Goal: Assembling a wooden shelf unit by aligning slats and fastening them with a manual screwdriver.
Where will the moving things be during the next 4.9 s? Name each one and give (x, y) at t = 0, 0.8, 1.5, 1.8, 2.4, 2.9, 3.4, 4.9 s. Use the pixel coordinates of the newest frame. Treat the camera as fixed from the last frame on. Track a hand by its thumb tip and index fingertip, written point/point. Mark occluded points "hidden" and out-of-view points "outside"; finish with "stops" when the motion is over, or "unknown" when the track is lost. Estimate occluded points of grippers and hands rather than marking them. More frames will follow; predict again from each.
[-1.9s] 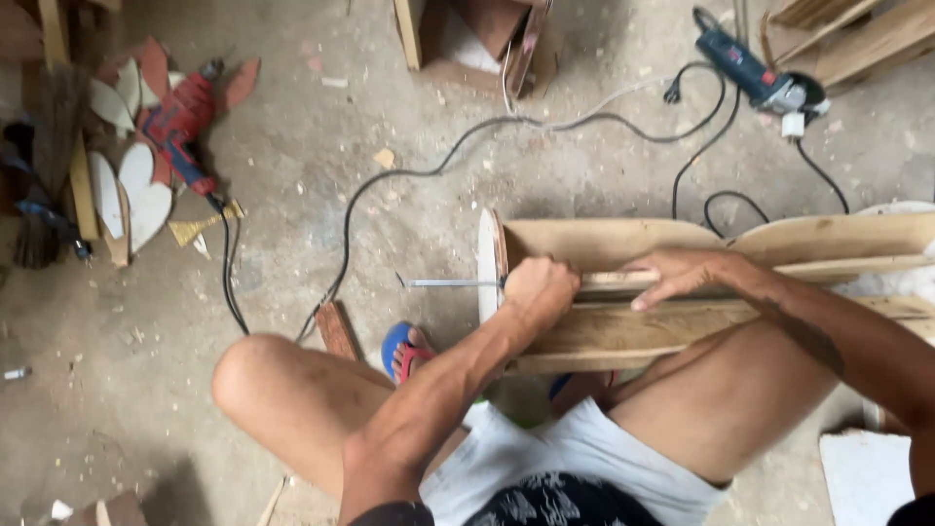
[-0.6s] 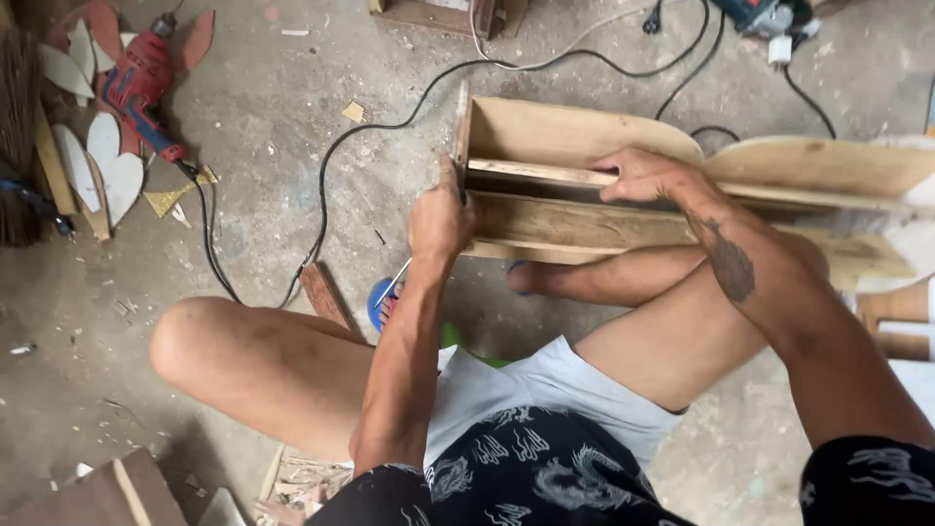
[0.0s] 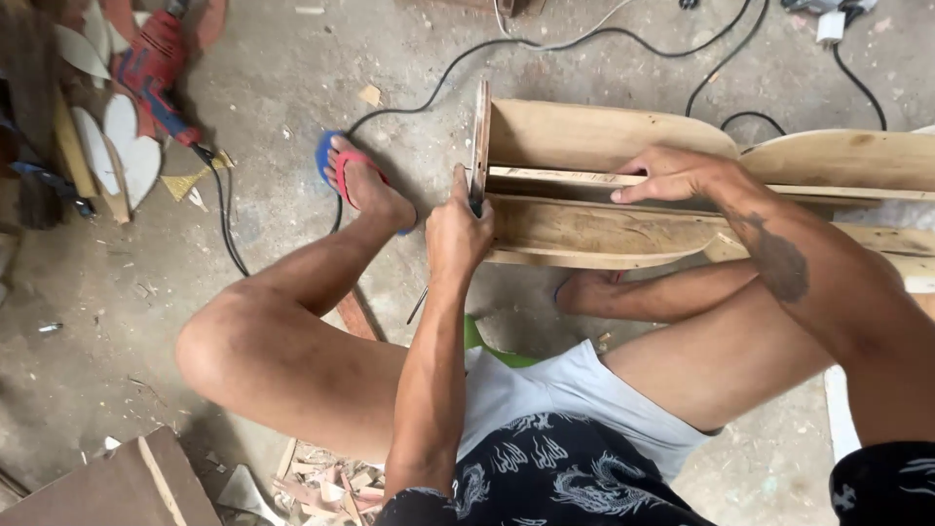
green-handled screwdriver: (424, 297) (432, 217) (370, 186) (369, 207) (439, 180) (465, 196) (465, 192) (457, 190)
wooden shelf unit with round white ends: (723, 193) (717, 166) (725, 174) (711, 182) (712, 178) (686, 171) (669, 167) (680, 173)
left hand: (486, 204)/(459, 168) (459, 196)/(425, 171) (304, 170)/(273, 176) (308, 171)/(278, 166) (480, 172)/(441, 150) (487, 202)/(461, 156) (484, 204)/(461, 150) (491, 177)/(462, 169)
right hand: (617, 193)/(614, 179) (635, 192)/(630, 180) (643, 194)/(631, 168) (633, 191)/(626, 162) (622, 192)/(620, 160) (631, 194)/(627, 172) (634, 196)/(627, 171) (637, 202)/(623, 177)

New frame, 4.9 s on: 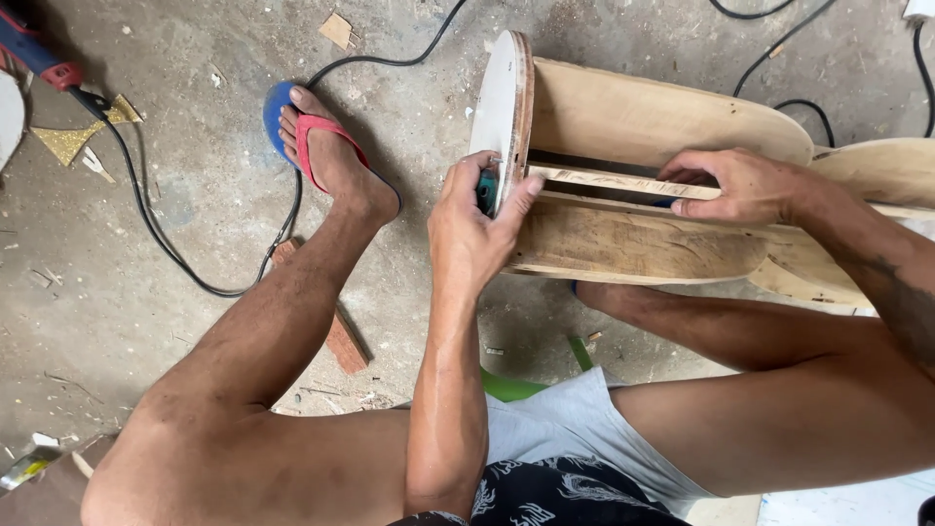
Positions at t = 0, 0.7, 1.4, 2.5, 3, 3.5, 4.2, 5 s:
green-handled screwdriver: (486, 191) (489, 198) (487, 197) (477, 203) (291, 207) (339, 166) (344, 138) (354, 188)
wooden shelf unit with round white ends: (767, 197) (768, 195) (770, 198) (771, 201) (771, 201) (770, 202) (766, 202) (782, 212)
left hand: (538, 182)/(492, 161) (534, 191)/(495, 167) (529, 179)/(490, 171) (521, 202)/(491, 157) (192, 183)/(122, 188) (250, 148)/(209, 144) (245, 95)/(242, 86) (268, 157)/(248, 163)
right hand: (684, 212)/(666, 177) (680, 217)/(669, 185) (681, 219)/(666, 187) (675, 217)/(664, 185) (679, 217)/(668, 186) (682, 218)/(670, 189) (679, 219)/(668, 190) (688, 234)/(672, 200)

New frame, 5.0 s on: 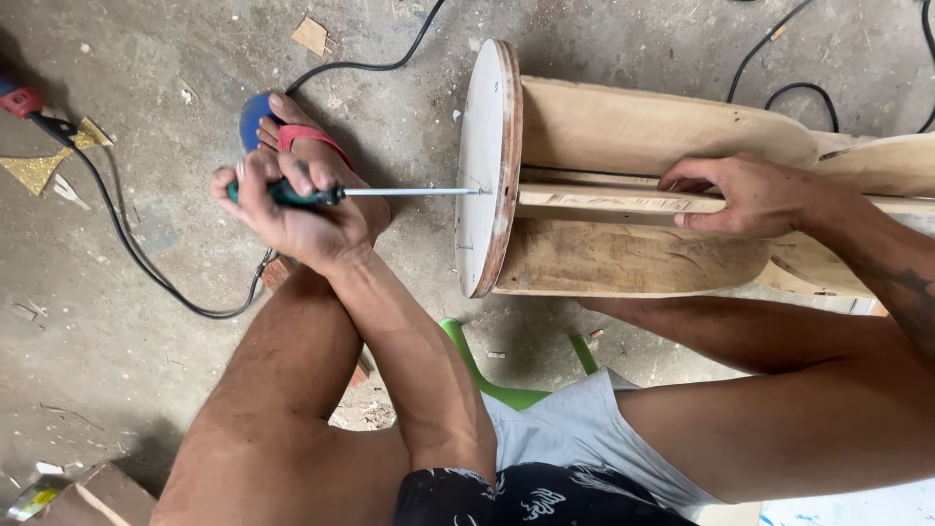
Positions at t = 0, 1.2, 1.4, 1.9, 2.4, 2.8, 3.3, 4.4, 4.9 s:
green-handled screwdriver: (339, 193) (345, 184) (344, 189) (344, 168) (343, 191) (350, 201) (347, 195) (334, 193) (325, 181)
wooden shelf unit with round white ends: (782, 202) (782, 204) (784, 205) (779, 207) (785, 211) (787, 215) (795, 218) (789, 229) (731, 247)
long scalloped wooden slat: (782, 205) (782, 211) (784, 210) (779, 212) (785, 214) (787, 216) (795, 221) (772, 221) (731, 225)
left hand: (247, 166)/(226, 172) (199, 169)/(228, 158) (195, 183)/(238, 173) (186, 130)/(234, 116) (163, 185)/(230, 207) (180, 201)/(240, 228) (147, 197)/(211, 202) (172, 186)/(213, 170) (184, 148)/(229, 142)
right hand: (686, 226)/(669, 190) (688, 224)/(674, 187) (687, 229)/(670, 190) (688, 229)/(667, 192) (694, 231)/(671, 194) (696, 233)/(674, 198) (699, 240)/(678, 205) (583, 228)/(565, 198) (569, 217)/(561, 187)

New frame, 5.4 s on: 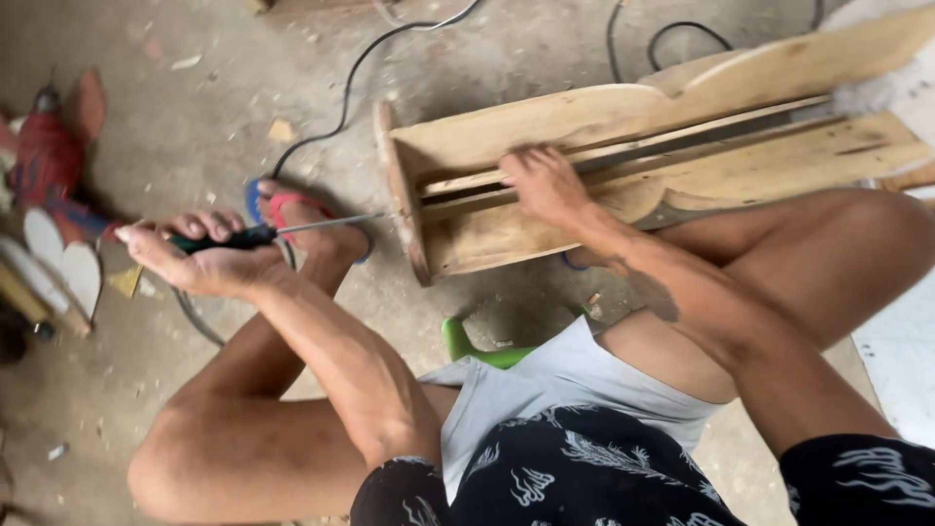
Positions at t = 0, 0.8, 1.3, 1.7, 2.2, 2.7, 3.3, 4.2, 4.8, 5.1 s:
green-handled screwdriver: (267, 234) (418, 218) (420, 219) (412, 225) (392, 230) (353, 251) (392, 242) (287, 276) (402, 223) (404, 222)
wooden shelf unit with round white ends: (650, 153) (656, 150) (650, 151) (649, 155) (669, 167) (684, 175) (657, 134) (679, 124) (660, 129) (657, 125)
long scalloped wooden slat: (636, 145) (622, 154) (625, 153) (625, 159) (666, 152) (680, 159) (655, 147) (677, 134) stops
left hand: (120, 241)/(153, 233) (446, 210)/(419, 185) (446, 201)/(428, 193) (443, 207)/(428, 198) (422, 205)/(404, 193) (364, 208)/(348, 197) (416, 226)/(397, 206) (216, 265)/(190, 269) (429, 215)/(404, 186) (423, 213)/(400, 184)
right hand: (522, 172)/(512, 169) (507, 180)/(486, 170) (621, 124)/(655, 156) (653, 107)/(631, 129) (648, 119)/(653, 139) (678, 125)/(679, 135) (667, 122)/(659, 116) (675, 117)/(664, 107) (673, 120)/(663, 113) (681, 114)/(671, 103)

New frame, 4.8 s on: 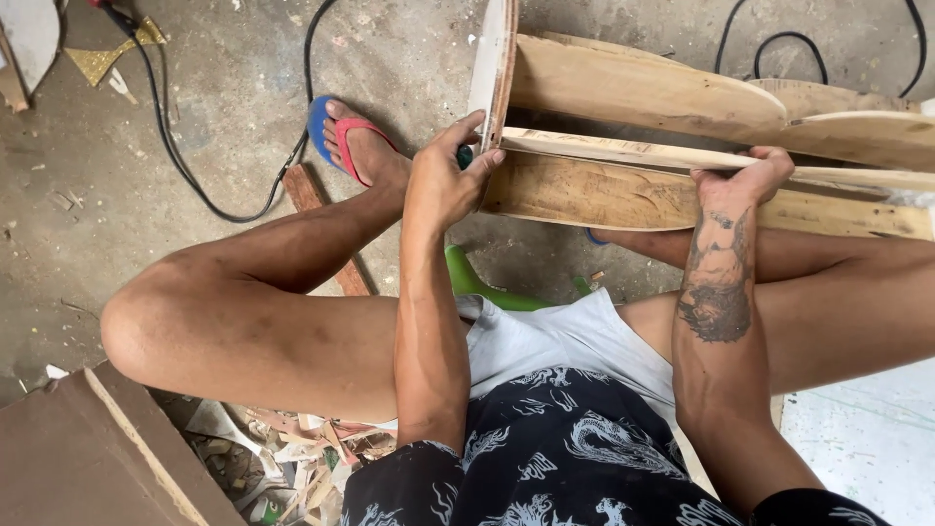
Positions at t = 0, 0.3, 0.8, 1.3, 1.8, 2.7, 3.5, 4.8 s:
green-handled screwdriver: (465, 156) (468, 156) (399, 142) (355, 125) (359, 119) (367, 98) stops
left hand: (499, 158)/(480, 116) (493, 153)/(477, 112) (426, 129)/(399, 92) (278, 91)/(263, 91) (284, 84)/(269, 82) (300, 66)/(287, 51) (305, 64)/(274, 51) (306, 76)/(273, 52)
right hand: (763, 148)/(751, 137) (779, 145)/(766, 130) (786, 148)/(776, 138) (788, 148)/(774, 131) (794, 148)/(780, 131) (799, 149)/(795, 157) (798, 150)/(790, 151) (767, 150)/(757, 137)

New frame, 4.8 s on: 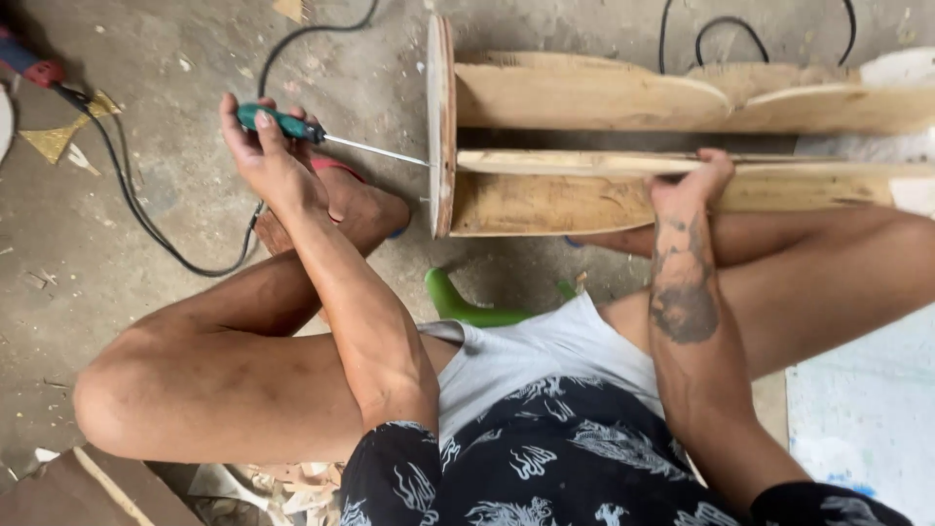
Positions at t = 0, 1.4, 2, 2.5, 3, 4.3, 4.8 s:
green-handled screwdriver: (320, 134) (328, 150) (328, 159) (323, 159) (317, 158) (319, 152) (321, 148)
wooden shelf unit with round white ends: (716, 146) (696, 155) (696, 155) (696, 155) (696, 155) (684, 151) (685, 150)
long scalloped wooden slat: (694, 165) (692, 178) (730, 176) (664, 151) (665, 172) (669, 173) (672, 178)
left hand: (263, 114)/(227, 94) (269, 137)/(233, 122) (269, 151)/(237, 140) (264, 152)/(230, 148) (255, 148)/(221, 136) (257, 138)/(210, 125) (255, 134)/(212, 120)
right hand: (706, 149)/(697, 138) (664, 137)/(712, 97) (582, 188)/(549, 169) (598, 168)/(567, 126) (596, 187)/(563, 157) (522, 206)/(505, 152) (526, 201)/(507, 148)

